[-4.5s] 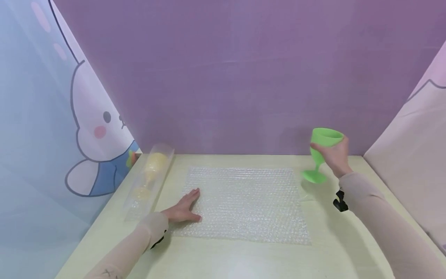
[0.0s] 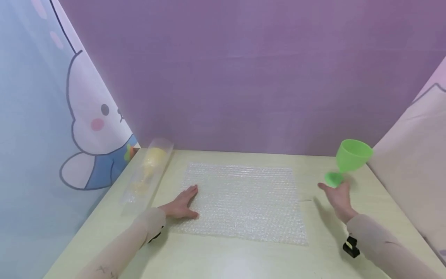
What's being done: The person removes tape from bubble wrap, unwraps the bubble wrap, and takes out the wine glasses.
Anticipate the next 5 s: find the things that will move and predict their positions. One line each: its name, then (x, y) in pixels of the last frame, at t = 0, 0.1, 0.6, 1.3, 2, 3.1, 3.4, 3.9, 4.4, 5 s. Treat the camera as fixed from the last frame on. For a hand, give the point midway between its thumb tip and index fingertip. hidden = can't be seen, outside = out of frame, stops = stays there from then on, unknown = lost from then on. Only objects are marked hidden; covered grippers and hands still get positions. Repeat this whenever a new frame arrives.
clear bubble wrap sheet: (240, 200) (240, 200) (240, 200) (237, 201) (244, 195) (246, 178) stops
left hand: (196, 201) (196, 201) (196, 203) (194, 211) (201, 207) (206, 188) (206, 188) (205, 188) (202, 188) (167, 173)
right hand: (326, 180) (318, 182) (282, 210) (280, 219) (288, 212) (285, 191) (285, 191) (285, 190) (284, 188) (279, 190)

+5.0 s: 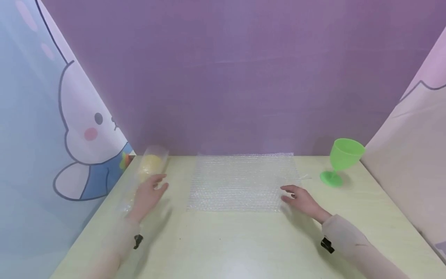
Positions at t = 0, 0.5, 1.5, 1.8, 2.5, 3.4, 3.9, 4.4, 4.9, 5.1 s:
bubble-wrapped yellow wine glass: (144, 183) (144, 183) (143, 183) (144, 184) (147, 187) (170, 186) (192, 191) (213, 196) (233, 201) (238, 203)
left hand: (165, 180) (136, 172) (139, 171) (137, 175) (140, 179) (158, 184) (180, 191) (203, 197) (223, 201) (228, 202)
right hand: (281, 193) (279, 194) (275, 195) (275, 195) (275, 196) (273, 197) (269, 198) (259, 199) (248, 201) (249, 201)

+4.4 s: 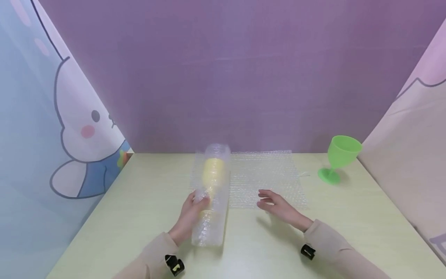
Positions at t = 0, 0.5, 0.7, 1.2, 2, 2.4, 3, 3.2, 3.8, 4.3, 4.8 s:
bubble-wrapped yellow wine glass: (212, 194) (232, 199) (236, 201) (246, 207) (248, 211) stops
left hand: (201, 194) (221, 198) (227, 200) (237, 205) (235, 202) (243, 191) unknown
right hand: (257, 197) (247, 198) (247, 198) (255, 203) (257, 205) (257, 205) (258, 204) (257, 201) (245, 196) (248, 200) (250, 201)

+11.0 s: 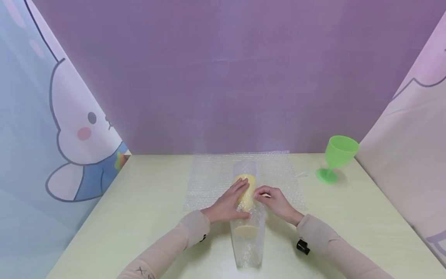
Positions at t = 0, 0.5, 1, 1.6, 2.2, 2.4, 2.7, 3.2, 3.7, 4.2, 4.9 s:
right hand: (252, 197) (253, 196) (264, 199) (277, 200) (285, 203) (289, 197) (282, 182) (260, 196) (266, 203) (267, 207) (267, 209)

